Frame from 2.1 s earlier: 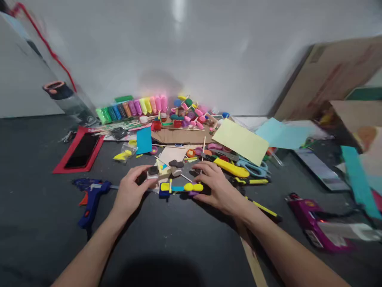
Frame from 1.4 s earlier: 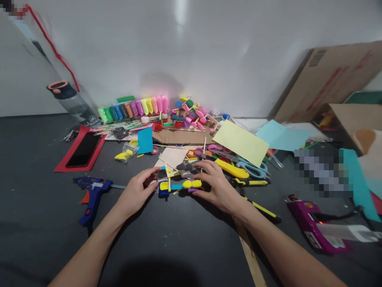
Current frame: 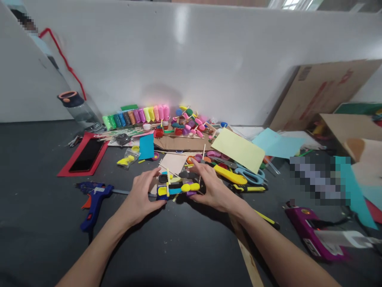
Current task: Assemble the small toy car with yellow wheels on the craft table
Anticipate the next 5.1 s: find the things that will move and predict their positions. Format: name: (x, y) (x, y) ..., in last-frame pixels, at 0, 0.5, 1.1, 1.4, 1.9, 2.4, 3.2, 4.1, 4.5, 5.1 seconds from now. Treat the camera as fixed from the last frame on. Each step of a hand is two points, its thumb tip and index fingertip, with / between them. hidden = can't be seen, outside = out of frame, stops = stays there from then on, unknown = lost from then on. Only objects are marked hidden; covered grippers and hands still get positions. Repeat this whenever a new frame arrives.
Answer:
small toy car with yellow clay pieces: (178, 187) (177, 187) (160, 177) (146, 174) (136, 171) (144, 171) (120, 161) (116, 162) stops
clear bag of yellow clay: (127, 160) (127, 160) (127, 160) (127, 160) (127, 160) (126, 155) (71, 160) (157, 206) (157, 203) (161, 178)
small blue paper rectangle: (146, 147) (146, 147) (146, 147) (146, 147) (146, 147) (146, 147) (146, 147) (140, 154) (148, 143) (165, 158)
yellow bottle cap: (135, 149) (135, 149) (135, 149) (135, 149) (135, 149) (135, 149) (135, 149) (141, 152) (144, 154) (177, 192)
left hand: (163, 197)/(161, 170) (162, 199)/(160, 168) (147, 186)/(142, 159) (135, 184)/(130, 157) (125, 181)/(117, 155) (125, 157)/(119, 151) (78, 163)/(75, 161) (151, 212)/(156, 200) (151, 208)/(155, 197) (161, 181)/(158, 165)
right hand: (191, 195)/(191, 158) (192, 196)/(190, 159) (174, 183)/(172, 147) (159, 179)/(154, 147) (149, 177)/(144, 148) (156, 178)/(151, 150) (128, 165)/(130, 149) (136, 154)/(135, 147) (144, 161)/(142, 154) (186, 203)/(182, 206)

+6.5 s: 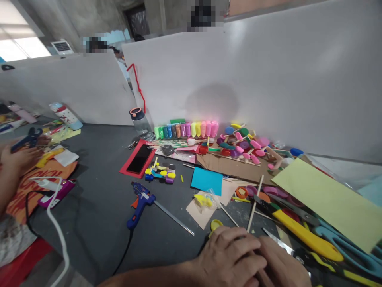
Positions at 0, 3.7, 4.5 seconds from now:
left hand: (254, 276)/(264, 260) (152, 166)/(155, 161) (146, 177)/(152, 159)
right hand: (253, 256)/(248, 250) (243, 246)/(238, 235) (243, 245)/(238, 236)

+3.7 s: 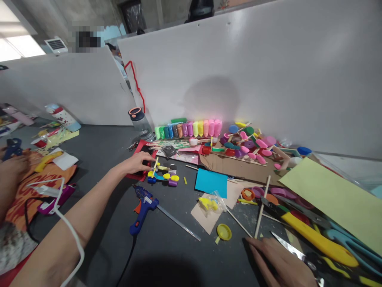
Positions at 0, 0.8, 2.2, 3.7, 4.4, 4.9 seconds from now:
small toy car with yellow clay pieces: (163, 175) (163, 176) (170, 167) stops
left hand: (154, 169)/(157, 163) (148, 180)/(154, 161) (158, 174)/(154, 164) (157, 170)/(156, 163) (204, 229)/(204, 213) (274, 281)/(283, 273)
right hand: (254, 254)/(247, 241) (253, 253)/(247, 242) (253, 253)/(246, 242) (254, 253)/(247, 244) (255, 253)/(247, 246) (274, 264)/(265, 259)

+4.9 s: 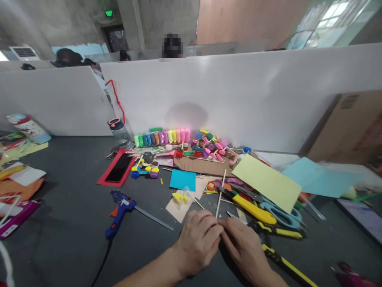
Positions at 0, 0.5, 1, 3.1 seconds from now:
left hand: (220, 238)/(225, 231) (176, 196)/(179, 198) (200, 216)/(204, 214) (128, 274)/(126, 256)
right hand: (222, 227)/(218, 228) (222, 228)/(220, 229) (218, 230)/(219, 233) (234, 244)/(230, 243)

